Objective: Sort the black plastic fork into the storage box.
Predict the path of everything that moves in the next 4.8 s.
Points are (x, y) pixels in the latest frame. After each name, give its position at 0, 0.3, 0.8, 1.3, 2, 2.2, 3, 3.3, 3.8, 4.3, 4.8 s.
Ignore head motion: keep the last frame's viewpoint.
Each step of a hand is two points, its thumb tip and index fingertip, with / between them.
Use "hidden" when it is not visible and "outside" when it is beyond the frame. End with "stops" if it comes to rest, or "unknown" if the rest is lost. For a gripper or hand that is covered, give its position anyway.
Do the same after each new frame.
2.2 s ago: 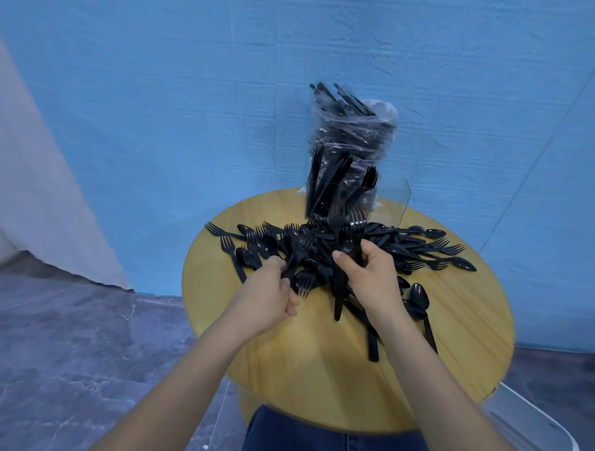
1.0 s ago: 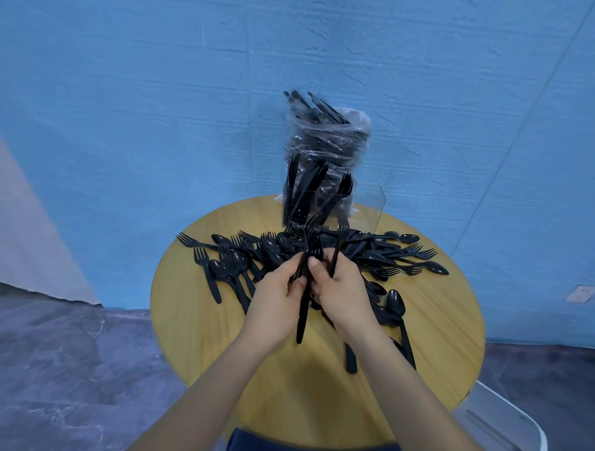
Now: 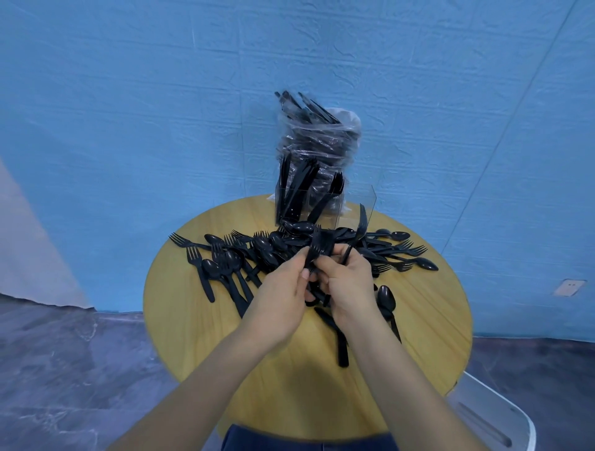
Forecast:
bunch of black plastic forks: (312, 261) (310, 264) (295, 280) (284, 285) (298, 292) (304, 292) (253, 286) (237, 282) (224, 283) (235, 282) (220, 285)
black plastic fork: (352, 245) (339, 251) (329, 267) (296, 279) (309, 297) (314, 298) hidden hidden hidden hidden hidden
left hand: (307, 265)/(322, 239) (289, 283)/(296, 233) (294, 281)/(304, 297) (287, 278)/(300, 270) (302, 276)/(311, 264) (308, 276)/(318, 264) (258, 275)/(269, 255) (235, 269)/(251, 255) (227, 269)/(246, 263) (235, 263)/(254, 254) (222, 276)/(236, 278)
right hand: (313, 256)/(316, 250) (306, 262)/(311, 264) (303, 259)/(303, 262) (306, 276)/(301, 253) (309, 272)/(302, 257) (313, 274)/(312, 270) (252, 242)/(259, 221) (225, 238)/(240, 210) (218, 244)/(226, 230) (224, 242)/(236, 226) (221, 239)/(222, 233)

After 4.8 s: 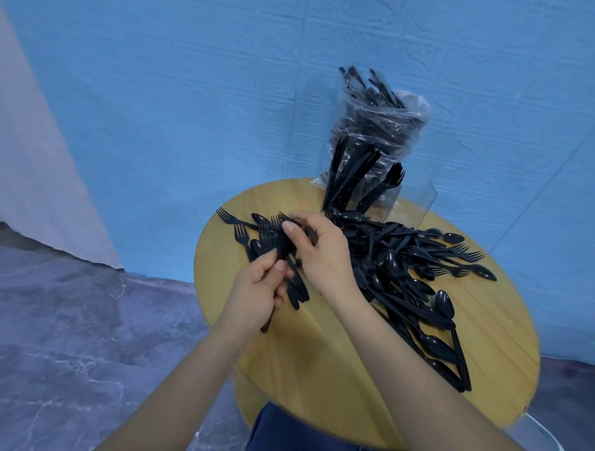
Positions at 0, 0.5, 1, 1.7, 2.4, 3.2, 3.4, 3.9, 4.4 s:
bunch of black plastic forks: (279, 270) (234, 250) (234, 250) (237, 251) (238, 250) (245, 254) (265, 257) (296, 251) (324, 248)
pair of black plastic forks: hidden hidden (296, 259) (286, 255) (276, 251) (266, 256) (279, 257) (314, 253) (328, 248)
left hand: (280, 260)/(296, 265) (232, 239)/(246, 250) (231, 239)/(246, 247) (234, 239)/(249, 250) (235, 238)/(248, 253) (248, 242)/(262, 239) (268, 243)/(280, 237) (297, 238)/(313, 234) (327, 231)/(335, 221)
right hand: (284, 222)/(284, 215) (285, 263)/(282, 248) (294, 258)/(298, 249) (298, 248)/(289, 243) (296, 257)/(293, 259) (261, 251)/(265, 260) (272, 251)/(278, 262) (308, 247)/(317, 237) (333, 232)/(336, 225)

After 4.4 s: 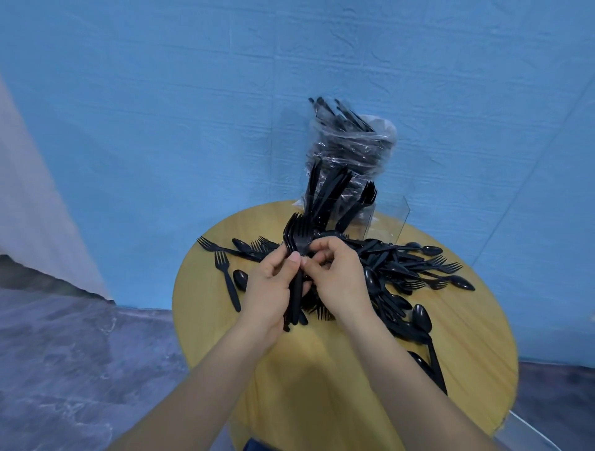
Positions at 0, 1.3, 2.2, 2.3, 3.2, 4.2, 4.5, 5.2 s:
bunch of black plastic forks: (296, 271) (357, 206) (349, 211) stops
black plastic fork: (228, 280) (228, 280) (228, 280) (228, 280) (227, 276) (244, 265) (257, 267) (315, 293)
black plastic fork: hidden hidden hidden hidden hidden (314, 301) (333, 278) (319, 282)
left hand: (296, 254)/(305, 244) (355, 193)/(369, 194) (333, 215)/(343, 191) (330, 216)/(337, 193) (238, 279)/(223, 259) (248, 264)/(247, 272) (262, 265)/(266, 268) (317, 275)/(336, 279)
right hand: (303, 254)/(305, 248) (371, 185)/(370, 184) (364, 179)/(363, 177) (366, 182)/(365, 176) (304, 292)/(299, 277) (323, 317)/(309, 288) (341, 276)/(327, 257) (321, 260)/(332, 238)

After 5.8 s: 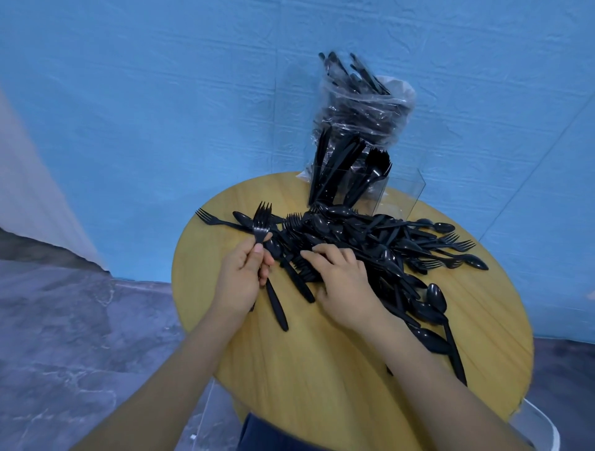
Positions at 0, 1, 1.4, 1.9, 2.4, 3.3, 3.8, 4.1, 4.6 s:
black plastic fork: (258, 251) (263, 250) (262, 251) (268, 258) (269, 256) (216, 224) stops
black plastic fork: (227, 223) (227, 223) (227, 223) (227, 223) (227, 223) (227, 223) (227, 223) (227, 223) (257, 216)
black plastic fork: hidden (341, 241) (289, 259) (275, 256) (273, 248) hidden hidden hidden hidden
black plastic spoon: (252, 226) (252, 226) (252, 226) (252, 226) (252, 226) (265, 217) (291, 212) (306, 208) (306, 208)
left hand: (257, 243)/(272, 233) (262, 246)/(274, 263) (263, 247)/(277, 243) (267, 246)/(286, 247) (271, 244)/(285, 244) (219, 214)/(228, 226) stops
right hand: (322, 278)/(302, 241) (343, 204)/(335, 186) (297, 223)/(306, 218) (283, 225)/(288, 218) (270, 219)/(270, 211) (264, 215)/(263, 212) (268, 209)/(275, 193) (253, 224)/(257, 206) (259, 213)/(259, 213)

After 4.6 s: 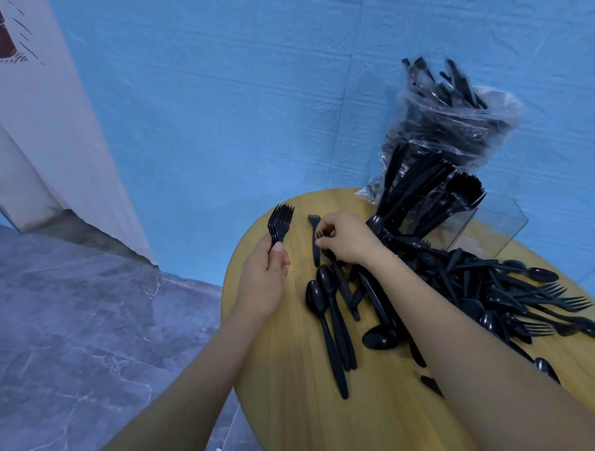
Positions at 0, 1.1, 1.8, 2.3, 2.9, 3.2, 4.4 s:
black plastic fork: (274, 249) (323, 243) (424, 268) (438, 267) (481, 268) (476, 236) (442, 205)
black plastic fork: (338, 272) (351, 267) (503, 260) (473, 283) hidden hidden hidden
left hand: (278, 239)/(289, 254) (323, 232)/(339, 244) (427, 251)/(451, 255) (441, 251)/(462, 256) (491, 264)/(487, 290) (486, 240)/(483, 263) (423, 223)/(442, 188)
right hand: (317, 238)/(317, 237) (356, 202)/(358, 203) (485, 199)/(506, 218) (464, 219)/(501, 233) (480, 216)/(479, 199) (476, 209)/(486, 225) (456, 180)/(461, 189)

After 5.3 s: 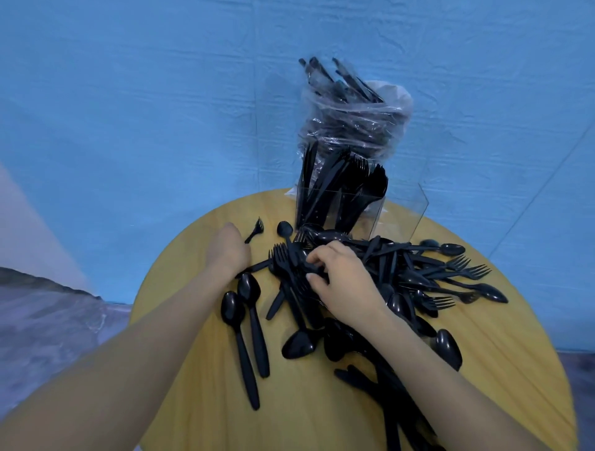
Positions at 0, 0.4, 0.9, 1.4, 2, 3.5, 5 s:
black plastic fork: (245, 242) (226, 226) (271, 274) (290, 279) (305, 297) (228, 292) (338, 343)
black plastic fork: hidden (304, 271) (317, 285) (311, 292) (322, 280) hidden hidden
pair of black plastic forks: hidden hidden hidden hidden hidden (293, 262) (356, 340)
left hand: (240, 243)/(238, 243) (230, 227)/(236, 232) (268, 280)/(285, 270) (288, 286)/(302, 256) (300, 308)/(311, 271) (225, 282)/(228, 257) (330, 339)/(342, 309)
right hand: (305, 268)/(304, 252) (284, 280)/(292, 258) (285, 245)/(303, 246) (313, 235)/(329, 252) (330, 233)/(319, 262) (287, 261)/(291, 268) (330, 334)/(345, 351)

